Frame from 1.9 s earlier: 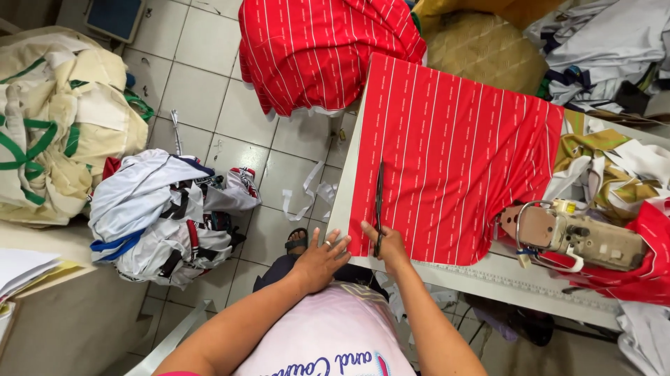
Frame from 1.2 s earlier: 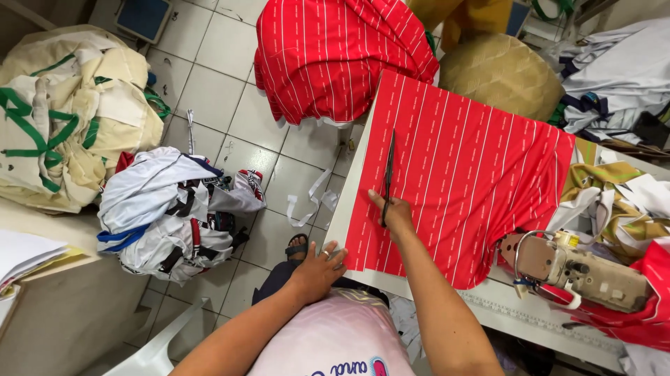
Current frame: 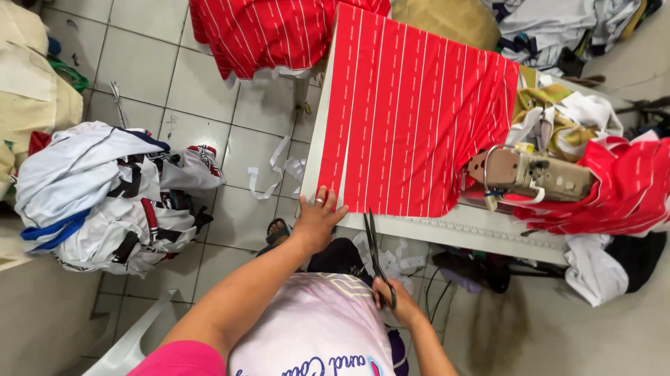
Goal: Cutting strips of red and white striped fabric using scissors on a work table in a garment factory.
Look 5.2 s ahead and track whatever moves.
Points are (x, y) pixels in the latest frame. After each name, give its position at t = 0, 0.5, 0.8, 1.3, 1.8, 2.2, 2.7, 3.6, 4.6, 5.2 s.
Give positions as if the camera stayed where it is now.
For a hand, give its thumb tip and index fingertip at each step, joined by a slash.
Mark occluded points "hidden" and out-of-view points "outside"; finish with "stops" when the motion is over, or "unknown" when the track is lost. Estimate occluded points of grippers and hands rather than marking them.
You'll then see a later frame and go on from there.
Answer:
black scissors: (377, 263) (367, 238) (367, 218) (377, 182) (382, 140) (384, 115) (389, 90) (406, 268) (383, 226) (394, 194)
left hand: (332, 237)/(346, 207) (330, 237)/(346, 209) (330, 238)/(346, 209) (332, 238)/(348, 208) (332, 239)/(348, 208) (334, 237)/(347, 207) (342, 231)/(348, 205) (356, 238)/(369, 208) stops
right hand: (374, 279)/(374, 294) (351, 250)/(359, 263) (349, 235)/(360, 248) (361, 193)/(370, 211) (366, 151)/(373, 172) (370, 123)/(377, 147) (375, 96)/(380, 118) (407, 287)/(414, 301) (364, 241)/(373, 254) (375, 206)/(384, 222)

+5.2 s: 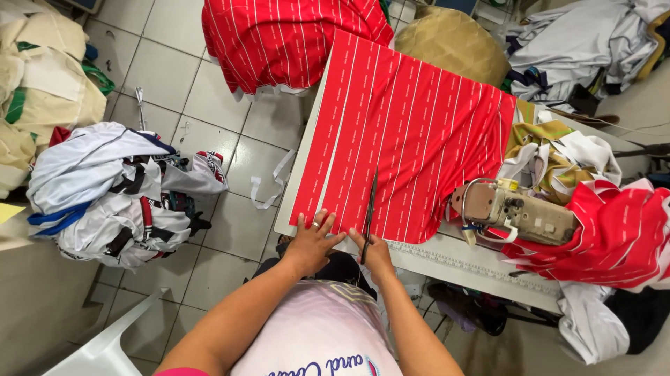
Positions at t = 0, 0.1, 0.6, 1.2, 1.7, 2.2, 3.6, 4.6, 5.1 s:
black scissors: (370, 216) (372, 206) (382, 169) (385, 143) (392, 121) (411, 223) (383, 245) (396, 198) (403, 166)
left hand: (326, 260)/(344, 233) (326, 260)/(344, 233) (325, 258)/(344, 233) (324, 250)/(342, 231) (327, 242)/(344, 231) (342, 241)/(362, 225) (344, 257)/(364, 235) stops
right hand: (349, 227)/(358, 244) (353, 214)/(362, 233) (362, 180)/(370, 200) (369, 154)/(379, 172) (376, 132)/(385, 146) (406, 245)/(417, 234) (366, 262)/(373, 278) (378, 206)/(387, 224) (387, 175)/(393, 196)

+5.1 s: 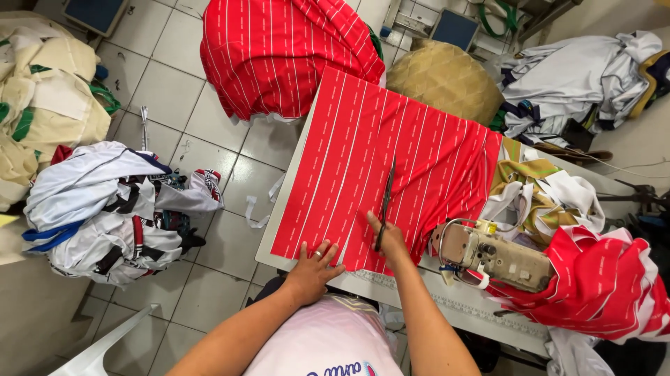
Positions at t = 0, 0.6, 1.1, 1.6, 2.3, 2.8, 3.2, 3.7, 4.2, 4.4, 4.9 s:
black scissors: (385, 205) (394, 170) (397, 157) (388, 221) (402, 328) (402, 217) (440, 123) (447, 153) (451, 167) (348, 244) (309, 309)
red fabric sheet with white stripes: (387, 175) (387, 175) (387, 175) (384, 174) (389, 212) (384, 209) (379, 212) (384, 213) stops
left hand: (322, 289)/(342, 267) (323, 280)/(343, 267) (325, 276)/(342, 267) (331, 258)/(336, 228) (319, 324)/(315, 317) (331, 227)/(339, 193) (333, 216)/(330, 180) (328, 203)/(331, 160) (295, 248)/(310, 206) (284, 253)/(292, 213) (282, 261)/(293, 221)
right hand: (368, 213)/(375, 233) (377, 178)/(384, 192) (380, 163)/(389, 178) (399, 259)/(406, 244) (413, 371)/(415, 356) (385, 249)/(395, 240) (438, 164)/(447, 152) (464, 185)/(470, 168) (427, 209)/(443, 206) (330, 276)/(336, 278) (299, 329)/(303, 342)

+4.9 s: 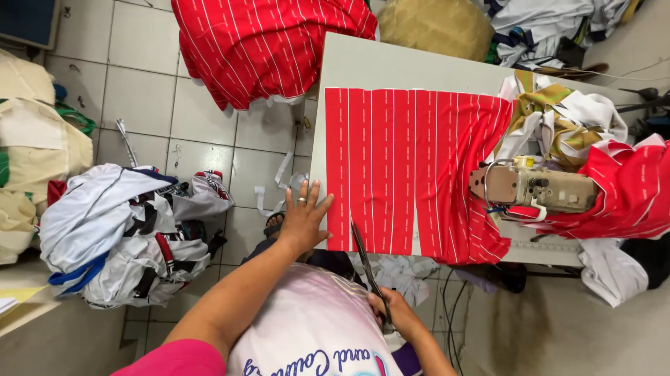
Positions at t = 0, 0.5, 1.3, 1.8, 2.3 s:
black scissors: (370, 276) (352, 232) (353, 195) (353, 165) (352, 136)
right hand: (367, 295)/(373, 306) (341, 254)/(347, 266) (339, 213)/(350, 226) (338, 182)/(350, 196) (338, 154)/(349, 169)

